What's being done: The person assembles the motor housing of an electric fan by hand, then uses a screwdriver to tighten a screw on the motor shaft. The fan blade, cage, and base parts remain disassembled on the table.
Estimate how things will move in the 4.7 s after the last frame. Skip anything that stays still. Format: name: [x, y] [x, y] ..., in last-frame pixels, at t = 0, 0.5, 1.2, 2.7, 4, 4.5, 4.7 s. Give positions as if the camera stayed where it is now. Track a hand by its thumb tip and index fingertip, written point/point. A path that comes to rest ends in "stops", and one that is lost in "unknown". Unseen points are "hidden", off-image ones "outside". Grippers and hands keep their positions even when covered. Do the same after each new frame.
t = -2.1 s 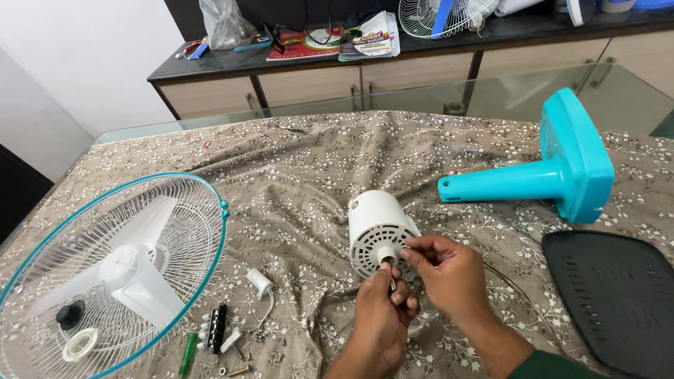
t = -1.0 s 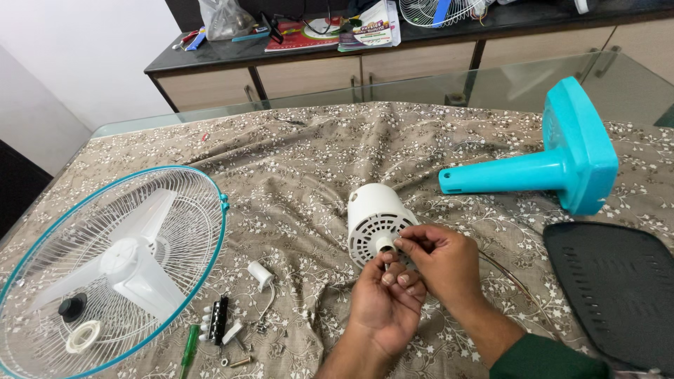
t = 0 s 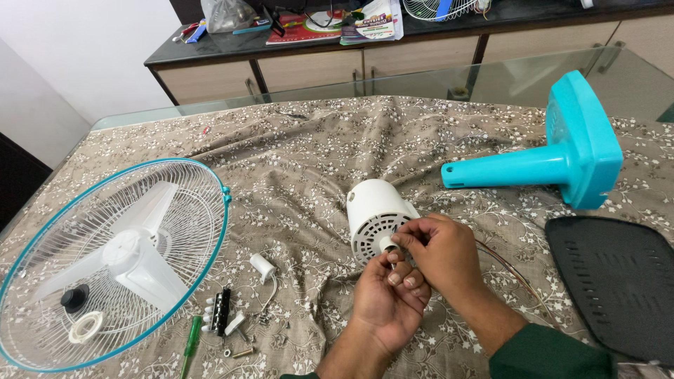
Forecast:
white fan motor housing: [380, 220] [380, 220] [380, 223] [381, 228] [422, 261] [421, 271] [428, 273]
small metal screw: hidden hidden hidden hidden hidden [487, 281] [459, 261]
left hand: [389, 254]/[393, 260] [389, 255]/[392, 261] [385, 254]/[409, 265] [375, 292]/[378, 266] [418, 253]/[414, 247] [420, 268]/[416, 269] [431, 268]/[428, 267]
right hand: [396, 237]/[405, 233] [404, 248]/[388, 232] [428, 239]/[425, 240] [394, 284]/[402, 306] outside [488, 289]/[479, 271] [469, 257]/[472, 247]

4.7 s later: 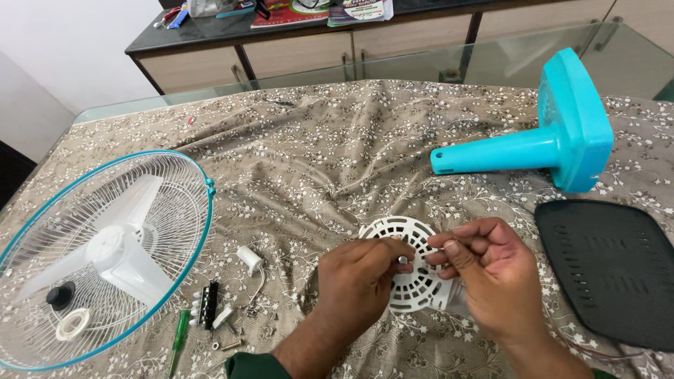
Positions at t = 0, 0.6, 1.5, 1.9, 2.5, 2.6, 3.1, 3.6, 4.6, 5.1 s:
small metal screw: [441, 249] [440, 252] [438, 255] [434, 256] [428, 261] [429, 261] hidden hidden [437, 262] [441, 264]
left hand: [411, 259]/[408, 257] [418, 259]/[415, 260] [411, 246]/[411, 248] [412, 244]/[416, 247] [414, 244]/[418, 250] [418, 248]/[418, 252] [429, 255]/[424, 256] [429, 245]/[428, 249] [433, 253]/[430, 254] [434, 255]/[430, 257]
right hand: [451, 245]/[455, 235] [450, 242]/[454, 230] [461, 254]/[464, 244] [446, 265]/[446, 251] [440, 270]/[438, 259] [440, 269]/[440, 259] [439, 273]/[437, 260] [436, 269]/[440, 261] [437, 282]/[441, 266] [442, 284]/[450, 266]

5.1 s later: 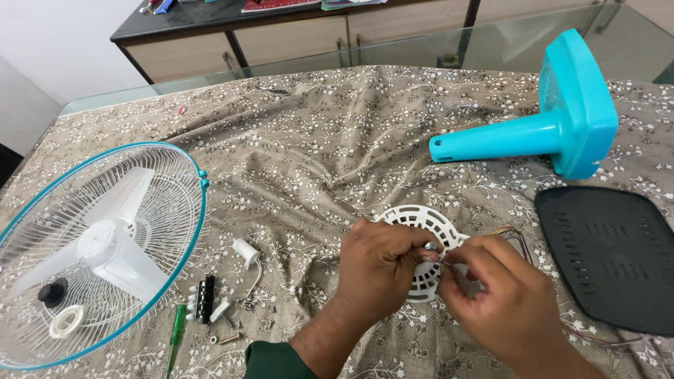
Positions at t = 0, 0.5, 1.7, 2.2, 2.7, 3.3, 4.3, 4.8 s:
white fan motor housing: [419, 253] [415, 252] [414, 250] [411, 248] [408, 244] [410, 250] [421, 257] [426, 278]
left hand: [436, 247]/[432, 249] [431, 244]/[430, 244] [429, 242]/[426, 242] [430, 247]/[426, 241] [423, 248]/[424, 239] [418, 238]/[420, 238] [441, 254]/[441, 253] [455, 298]/[460, 294]
right hand: [443, 276]/[452, 257] [437, 274]/[447, 258] [437, 274]/[438, 258] [444, 273]/[450, 252] [436, 267]/[438, 240] [436, 269]/[441, 259] [460, 275]/[458, 254] [462, 316]/[468, 283]

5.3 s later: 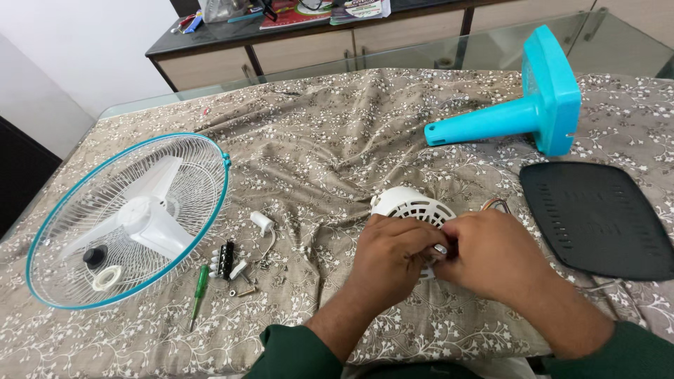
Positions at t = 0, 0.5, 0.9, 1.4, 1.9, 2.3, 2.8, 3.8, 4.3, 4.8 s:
white fan motor housing: [413, 226] [403, 226] [403, 220] [402, 216] [400, 215] [399, 213] [399, 211] [379, 165] [375, 150] [382, 184]
left hand: [431, 248]/[439, 246] [419, 239]/[423, 241] [417, 228]/[419, 229] [419, 224]/[418, 227] [417, 228]/[420, 225] [416, 227]/[422, 225] [420, 230]/[422, 227] [366, 147]/[371, 151] [370, 148]/[374, 148] [382, 220]/[387, 218]
right hand: [434, 271]/[448, 252] [423, 248]/[437, 230] [432, 246]/[436, 221] [424, 239]/[435, 227] [424, 227]/[422, 213] [426, 224]/[418, 207] [422, 216]/[418, 203] [456, 254]/[445, 258] [432, 252]/[416, 252] [406, 224]/[395, 243]

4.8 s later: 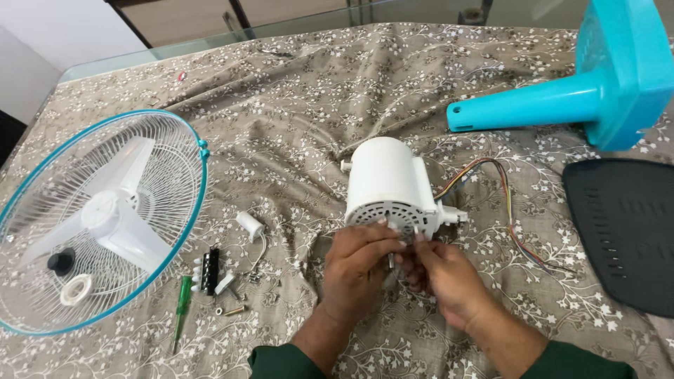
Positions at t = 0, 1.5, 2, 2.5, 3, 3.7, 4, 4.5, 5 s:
left hand: [391, 245]/[398, 244] [397, 253]/[407, 262] [394, 254]/[408, 264] [395, 256]/[408, 265] [397, 257]/[409, 266] [389, 228]/[401, 238] [385, 221]/[397, 231] [386, 216]/[400, 219] [386, 220]/[395, 220]
right hand: [417, 236]/[402, 256] [413, 238]/[419, 215] [400, 232]/[410, 217] [405, 229]/[412, 214] [404, 228]/[412, 216] [405, 191]/[407, 175] [426, 179]/[422, 160] [414, 187]/[414, 166] [413, 195]/[413, 176]

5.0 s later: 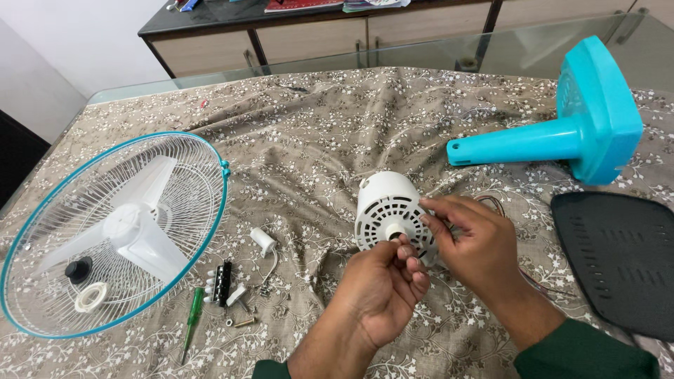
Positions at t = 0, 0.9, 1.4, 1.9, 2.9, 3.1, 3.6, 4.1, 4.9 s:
white fan motor housing: [394, 216] [392, 216] [392, 215] [391, 215] [395, 217] [394, 218] [389, 221] [384, 219] [375, 214]
left hand: [398, 240]/[407, 240] [396, 248]/[401, 248] [397, 252]/[401, 253] [399, 250]/[400, 253] [400, 253]/[401, 257] [399, 258]/[400, 261] [391, 261]/[399, 266] [382, 255]/[397, 273] [378, 257]/[388, 275]
right hand: [424, 218]/[425, 201] [427, 223]/[433, 217] [416, 233]/[417, 227] [410, 232]/[412, 224] [419, 229]/[435, 206] [413, 230]/[426, 210] [406, 272]/[413, 219] [388, 282]/[387, 213] [385, 270]/[384, 206]

